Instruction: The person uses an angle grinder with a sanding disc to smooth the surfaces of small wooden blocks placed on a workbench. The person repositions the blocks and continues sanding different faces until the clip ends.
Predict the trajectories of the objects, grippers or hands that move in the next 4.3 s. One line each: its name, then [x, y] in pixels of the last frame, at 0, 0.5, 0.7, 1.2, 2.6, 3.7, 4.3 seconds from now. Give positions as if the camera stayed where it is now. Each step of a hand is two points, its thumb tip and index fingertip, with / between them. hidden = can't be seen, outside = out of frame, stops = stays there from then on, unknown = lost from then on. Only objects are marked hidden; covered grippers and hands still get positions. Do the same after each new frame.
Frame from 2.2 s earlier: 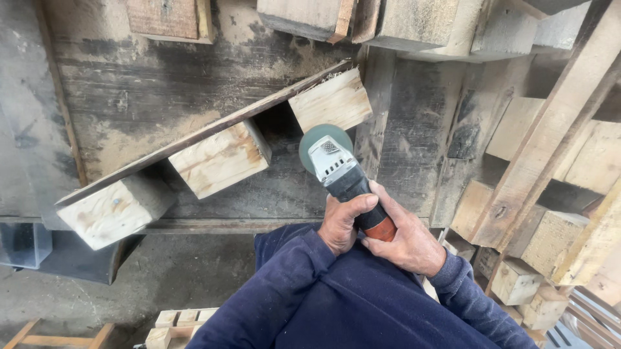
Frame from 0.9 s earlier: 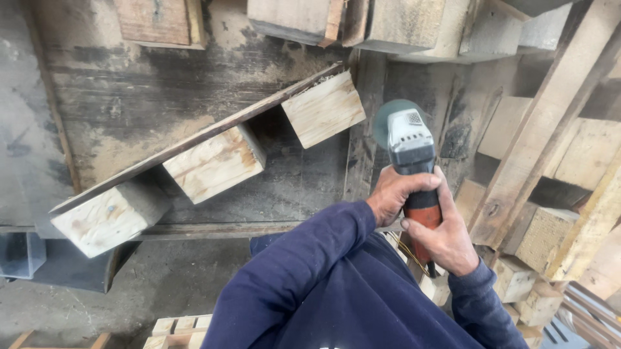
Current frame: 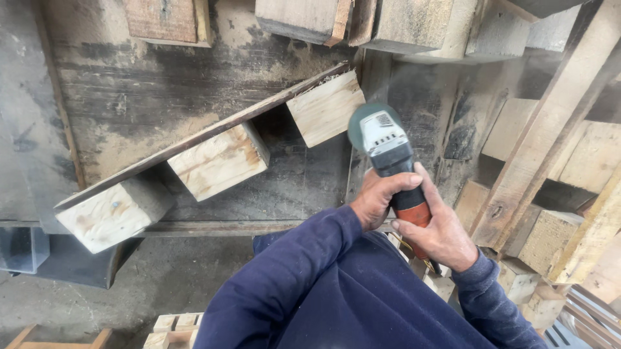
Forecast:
orange and grey angle grinder: [397, 173] [379, 175] [339, 168] [348, 157] [390, 191] [365, 195] [270, 242]
left hand: [414, 179]/[414, 169] [395, 185]/[396, 171] [355, 169]/[358, 159] [361, 159]/[366, 151] [410, 190]/[408, 179] [381, 201]/[381, 187] [279, 246]/[288, 230]
right hand: [395, 222]/[423, 160] [379, 231]/[403, 166] [353, 223]/[365, 155] [357, 213]/[375, 146] [391, 241]/[411, 176] [354, 244]/[389, 188] [271, 295]/[288, 227]

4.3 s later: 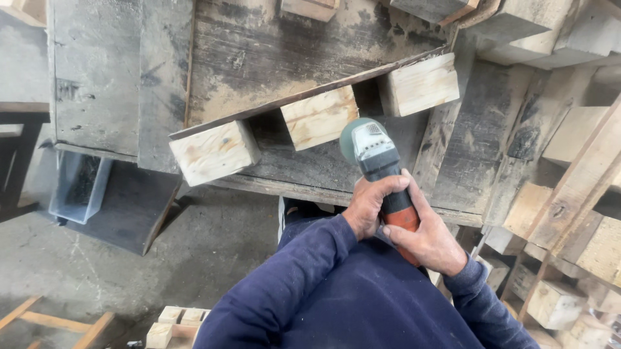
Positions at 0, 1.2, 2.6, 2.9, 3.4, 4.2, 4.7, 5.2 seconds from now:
orange and grey angle grinder: [386, 180] [357, 176] [326, 162] [310, 167] [304, 175] [347, 187] [347, 182] [354, 162]
left hand: [402, 181]/[401, 174] [374, 165]/[379, 159] [339, 159]/[348, 155] [320, 161]/[333, 159] [315, 173]/[326, 168] [358, 189]/[364, 178] [359, 186]/[366, 175] [366, 158]/[372, 151]
right hand: [386, 229]/[406, 168] [348, 218]/[376, 152] [325, 210]/[352, 151] [307, 216]/[330, 155] [302, 223]/[329, 165] [348, 233]/[370, 173] [346, 230]/[370, 166] [353, 209]/[375, 144]

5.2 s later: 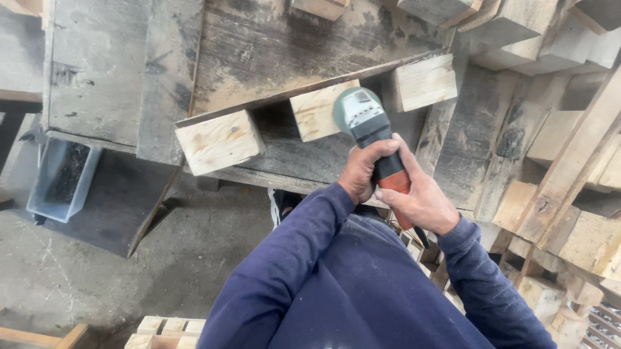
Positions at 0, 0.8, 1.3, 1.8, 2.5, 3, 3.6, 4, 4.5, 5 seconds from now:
orange and grey angle grinder: [378, 149] [378, 168] [416, 223] [450, 246] [447, 224] [442, 229] [465, 266] [436, 291] [427, 276] [420, 255]
wooden plank with three blocks attached: [323, 109] [323, 109] [345, 105] [340, 118] [237, 137] [279, 84] [351, 88] [385, 89] [383, 50] [392, 72]
left hand: [392, 144]/[393, 140] [398, 195]/[393, 165] [333, 161]/[316, 109] [336, 153]/[353, 88] [219, 165]/[233, 146] [284, 108]/[280, 92] [384, 110]/[334, 96] [416, 161]/[404, 103] [452, 158]/[423, 153] [451, 152]/[424, 149]
right hand: [379, 193]/[400, 132] [367, 194]/[381, 166] [397, 241]/[408, 218] [434, 260]/[435, 243] [435, 243]/[436, 220] [431, 245]/[429, 223] [456, 271]/[443, 258] [432, 297]/[417, 282] [425, 281]/[414, 267] [419, 259]/[413, 247]

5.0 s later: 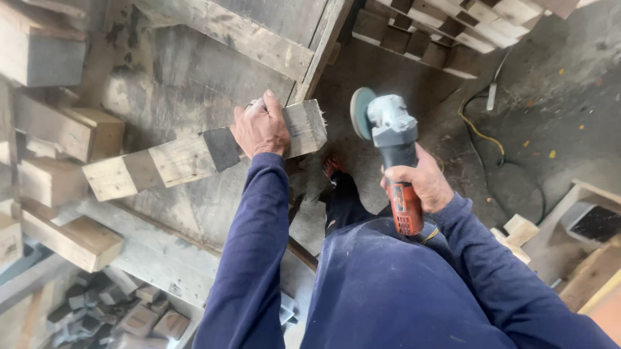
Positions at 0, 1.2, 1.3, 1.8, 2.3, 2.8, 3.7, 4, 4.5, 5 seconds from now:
orange and grey angle grinder: [397, 155] [377, 155] [374, 151] [372, 149] [370, 143] [366, 141] [365, 135] stops
wooden plank with three blocks attached: [192, 157] [194, 131] [193, 131] [192, 130] [190, 129] [187, 135] [181, 128] stops
left hand: [269, 89]/[274, 109] [286, 68]/[287, 92] [286, 68]/[287, 91] [284, 69]/[285, 91] [286, 68]/[287, 90] [286, 71]/[287, 91] [284, 69]/[285, 89] [281, 66]/[281, 88] [282, 67]/[285, 92] [282, 63]/[285, 87]
right hand: [389, 171]/[389, 153] [372, 163]/[370, 147] [370, 162]/[368, 148] [366, 155]/[367, 143] [365, 152]/[363, 138] [362, 144]/[361, 136] [361, 139]/[360, 133] stops

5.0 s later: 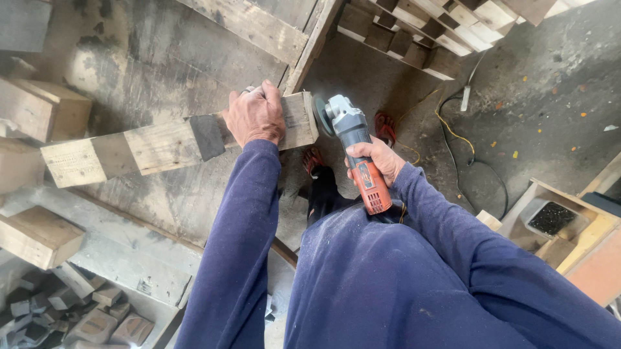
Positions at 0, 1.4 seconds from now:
left hand: [268, 82]/[273, 105] [262, 63]/[267, 84]
right hand: [351, 151]/[351, 145] [359, 165]/[354, 156]

